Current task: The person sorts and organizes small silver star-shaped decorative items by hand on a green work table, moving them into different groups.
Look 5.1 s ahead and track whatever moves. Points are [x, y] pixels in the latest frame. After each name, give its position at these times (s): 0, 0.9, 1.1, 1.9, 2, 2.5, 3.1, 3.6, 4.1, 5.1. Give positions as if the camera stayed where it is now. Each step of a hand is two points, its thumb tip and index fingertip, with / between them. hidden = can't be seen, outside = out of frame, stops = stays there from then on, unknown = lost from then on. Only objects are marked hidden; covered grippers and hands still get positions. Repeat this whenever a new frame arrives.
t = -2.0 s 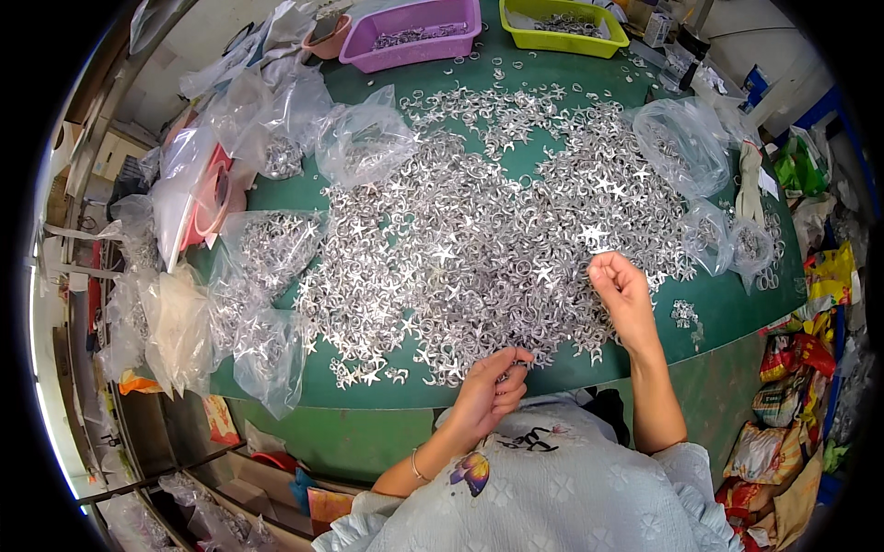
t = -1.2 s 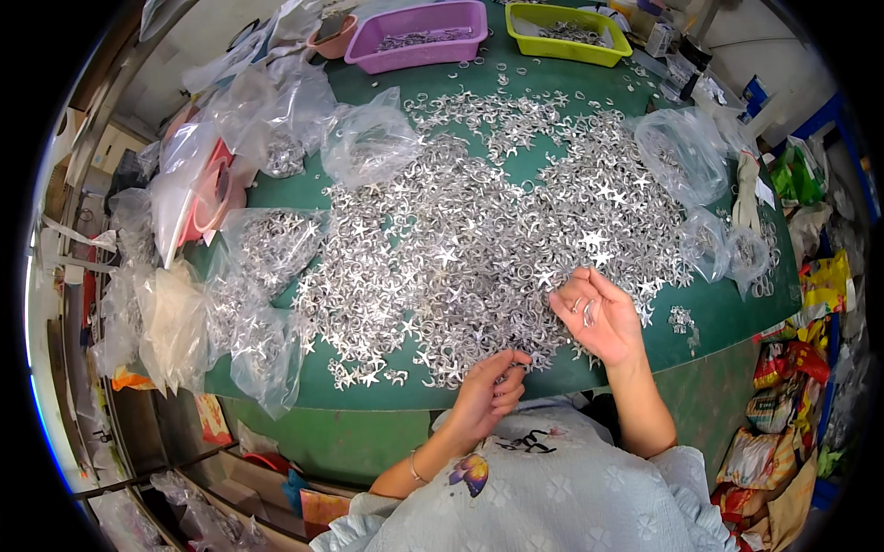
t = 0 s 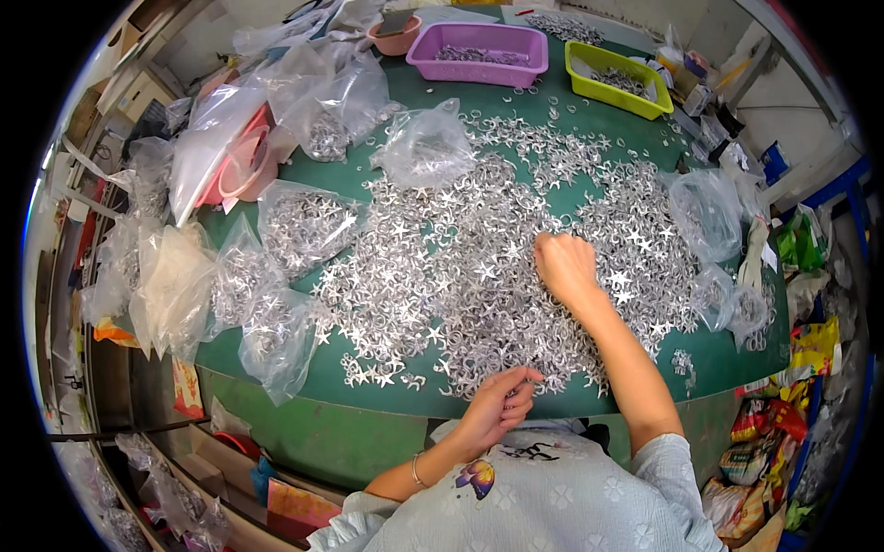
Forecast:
right hand: [543, 250]/[546, 249] [532, 204]/[538, 206] [532, 208]/[533, 208] [569, 196]/[576, 198] [569, 192]/[575, 197] [537, 155]/[530, 160] [519, 216]/[519, 222] [513, 202]/[511, 203] [511, 197]/[520, 190] [544, 204]/[542, 199]

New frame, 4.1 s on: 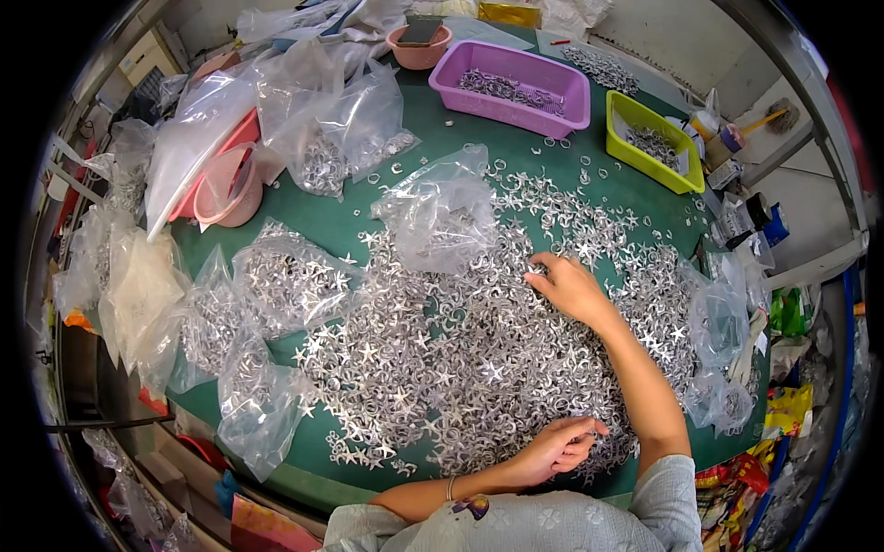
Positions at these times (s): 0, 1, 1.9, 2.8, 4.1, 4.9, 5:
right hand: [528, 278]/[536, 265] [562, 291]/[559, 282] [691, 371]/[690, 355] [604, 356]/[603, 351] [600, 355]/[605, 357] [646, 363]/[644, 371] [667, 368]/[659, 383]

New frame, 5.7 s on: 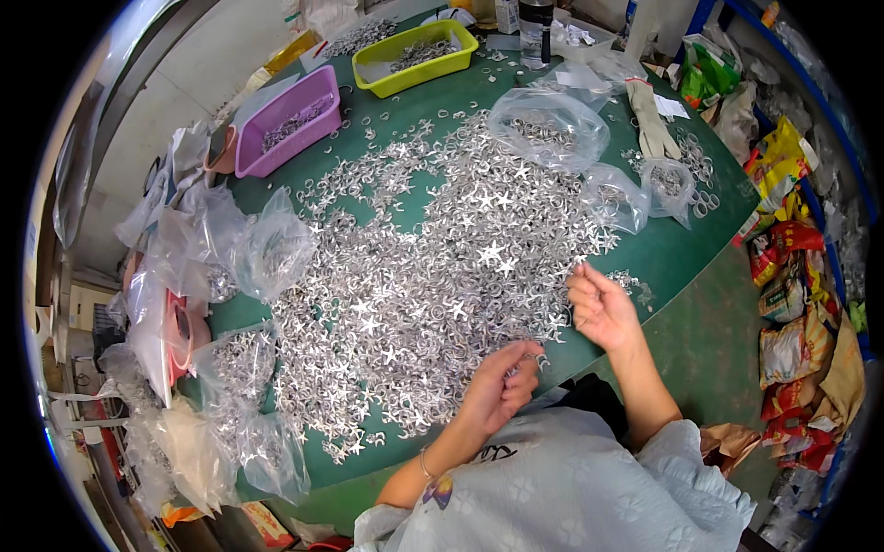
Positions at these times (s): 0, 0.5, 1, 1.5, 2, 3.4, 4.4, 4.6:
handful of silver crescent pieces: [512, 373] [544, 391] [543, 393] [541, 391] [540, 389] [536, 368] [456, 399] [419, 438]
handful of silver ring pieces: hidden [550, 343] [584, 338] hidden hidden [625, 225] hidden hidden
left hand: [519, 346]/[539, 353] [556, 358]/[579, 364] [554, 365]/[571, 383] [553, 364]/[570, 380] [550, 362]/[568, 375] [533, 341]/[550, 332] [427, 381]/[443, 359] [394, 428]/[397, 409]
right hand: [585, 264]/[582, 271] [546, 319]/[534, 326] [577, 312]/[563, 311] [569, 316]/[576, 314] [581, 307]/[582, 314] [633, 211]/[621, 204] [515, 348]/[499, 339] [507, 357]/[491, 349]

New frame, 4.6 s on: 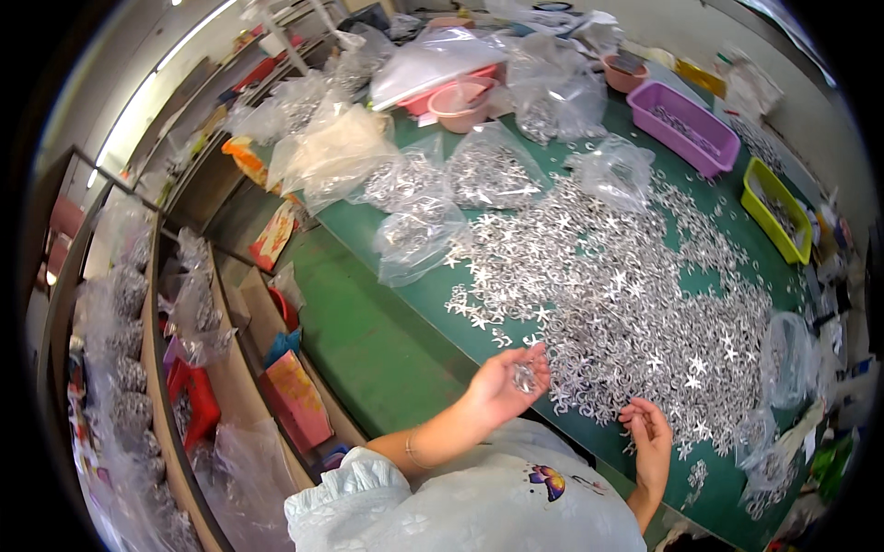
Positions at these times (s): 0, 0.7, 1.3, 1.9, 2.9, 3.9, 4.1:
left hand: [525, 350]/[541, 345] [393, 207]/[398, 197] [542, 275]/[548, 259] [619, 273]/[609, 235] [620, 277]/[601, 242] [624, 281]/[611, 249] [625, 283]/[612, 250]
right hand: [633, 417]/[632, 401] [628, 417]/[628, 399] [658, 351]/[659, 335] [662, 257]/[677, 252] [655, 258]/[663, 260] [651, 253]/[657, 263] [651, 253]/[656, 265]

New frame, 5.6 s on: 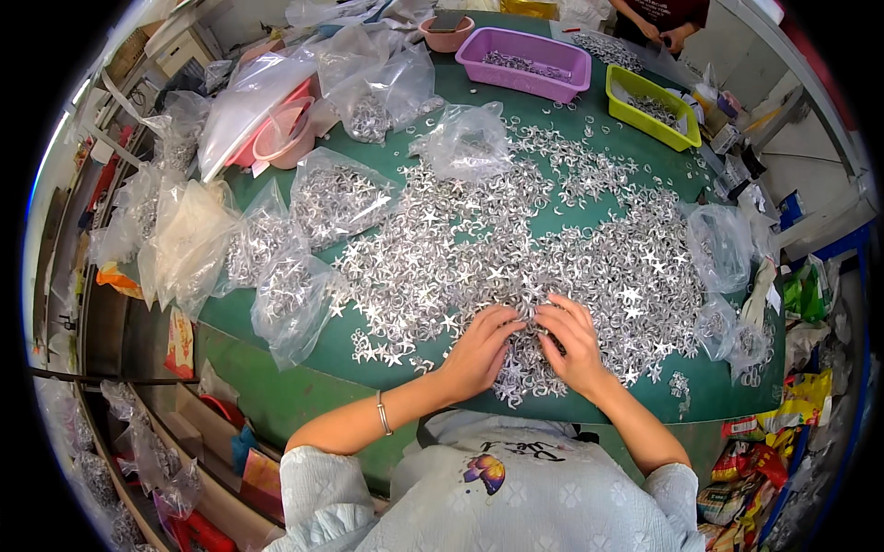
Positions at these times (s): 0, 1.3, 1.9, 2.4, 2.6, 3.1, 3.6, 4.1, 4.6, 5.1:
small curved silver piece: hidden hidden hidden [497, 326] [499, 345] hidden hidden hidden hidden hidden
small silver ring piece: hidden hidden [594, 312] [585, 327] [578, 338] [562, 365] hidden hidden hidden hidden
left hand: [503, 349]/[522, 326] [478, 330]/[482, 311] [474, 327]/[473, 319] [483, 333]/[482, 325] [493, 345]/[494, 342] [544, 405]/[547, 403] [550, 423]/[563, 400] [525, 373]/[542, 370] [492, 353]/[493, 346] [491, 352]/[488, 340]
right hand: [544, 335]/[540, 317] [588, 330]/[592, 323] [600, 311]/[597, 303] [591, 336]/[584, 328] [578, 348]/[572, 341] [567, 363]/[561, 359] [552, 374]/[542, 371] [532, 386]/[516, 390] [561, 338]/[562, 329] [525, 337]/[530, 325]

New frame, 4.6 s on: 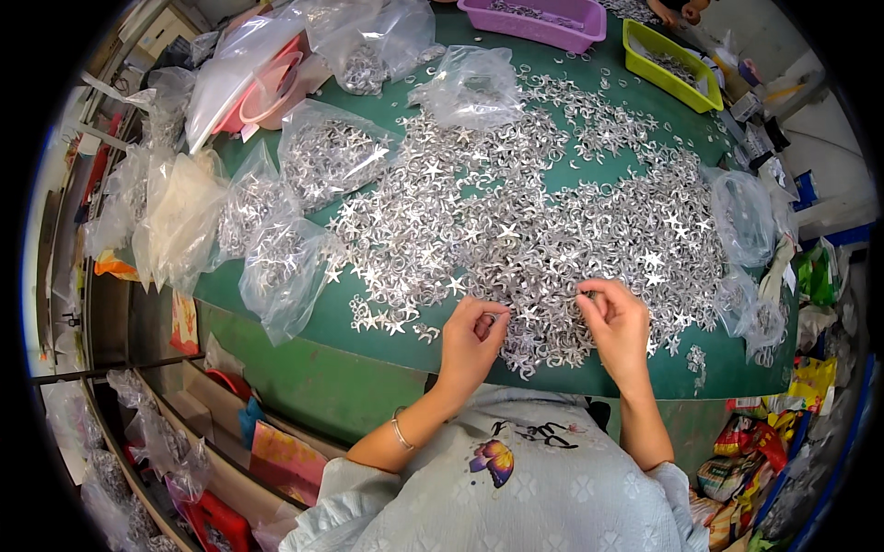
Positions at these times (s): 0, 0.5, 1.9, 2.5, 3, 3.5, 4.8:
small silver ring piece: hidden hidden hidden hidden hidden [602, 281] [562, 320]
left hand: [503, 319]/[504, 311] [501, 318]/[498, 304] [537, 256]/[548, 243] [510, 281]/[523, 273] [485, 295]/[501, 283] [475, 297]/[488, 278] [520, 301]/[563, 302]
right hand: [578, 304]/[580, 295] [540, 302]/[545, 290] [564, 280]/[569, 266] [611, 304]/[608, 293] [597, 246]/[602, 241] [606, 277]/[608, 272] [568, 309]/[571, 305]

